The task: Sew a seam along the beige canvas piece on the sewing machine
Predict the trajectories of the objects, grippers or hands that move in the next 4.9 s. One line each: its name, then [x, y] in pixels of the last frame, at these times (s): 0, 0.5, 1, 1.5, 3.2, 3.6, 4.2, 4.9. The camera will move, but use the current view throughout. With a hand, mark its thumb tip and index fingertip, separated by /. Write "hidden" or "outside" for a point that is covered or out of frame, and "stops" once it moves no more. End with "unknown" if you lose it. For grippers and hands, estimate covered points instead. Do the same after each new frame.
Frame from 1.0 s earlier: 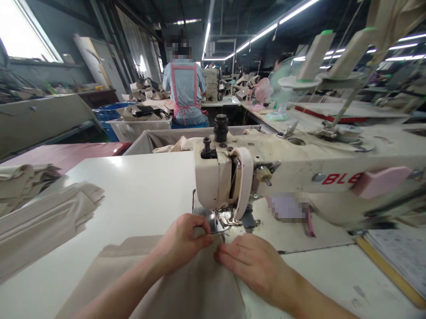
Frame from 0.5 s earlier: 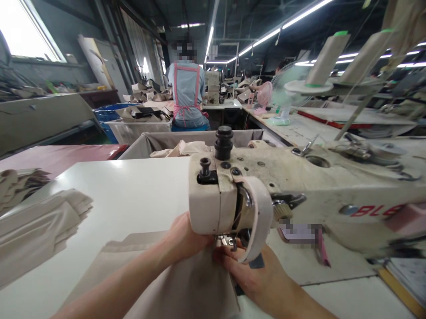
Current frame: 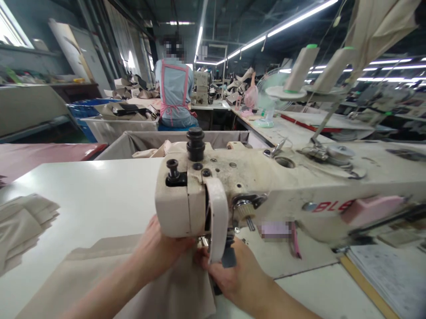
beige canvas piece: [143, 282] [120, 298] [111, 311] [111, 310] [130, 250] [100, 295] [136, 311] [136, 301]
left hand: [187, 235]/[188, 234] outside/[197, 292] outside/[193, 303] outside unknown
right hand: [203, 261]/[197, 273] [208, 289]/[205, 266] [198, 303]/[194, 281] outside [208, 282]/[192, 266] [222, 283]/[206, 256] [201, 304]/[193, 281] [199, 282]/[191, 283]

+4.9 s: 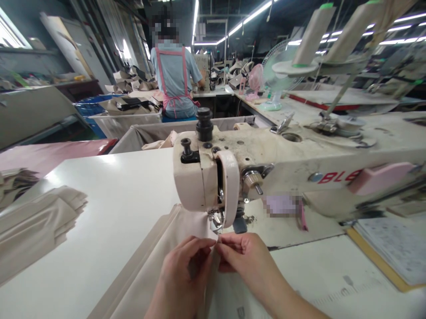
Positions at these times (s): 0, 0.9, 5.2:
beige canvas piece: [163, 261] [173, 273] [175, 213]
left hand: [213, 256]/[219, 250] [210, 234]/[215, 235] [198, 262]/[214, 256]
right hand: [214, 247]/[207, 249] [210, 245]/[208, 249] [223, 255]/[209, 253]

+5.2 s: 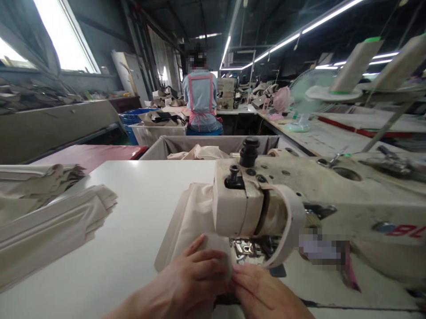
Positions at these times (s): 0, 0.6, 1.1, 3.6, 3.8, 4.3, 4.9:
beige canvas piece: [196, 230] [196, 213] [172, 282] [172, 271] [167, 271] [164, 273] [170, 244]
left hand: [218, 295]/[236, 293] [208, 237]/[213, 240] [214, 311]/[233, 284] [231, 276]/[231, 290] [227, 282]/[238, 280] [234, 295]/[244, 297] [229, 259]/[237, 264]
right hand: [247, 294]/[230, 287] [257, 310]/[237, 271] outside outside/[250, 310] outside/[237, 301] outside/[234, 306] [260, 296]/[232, 266]

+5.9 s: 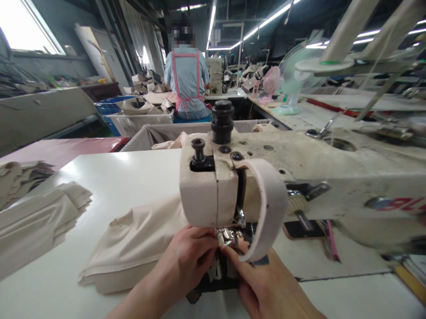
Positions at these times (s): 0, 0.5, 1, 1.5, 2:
left hand: [212, 245]/[218, 256] [213, 243]/[219, 251] [211, 241]/[217, 251] [210, 239]/[217, 244] [209, 238]/[214, 247]

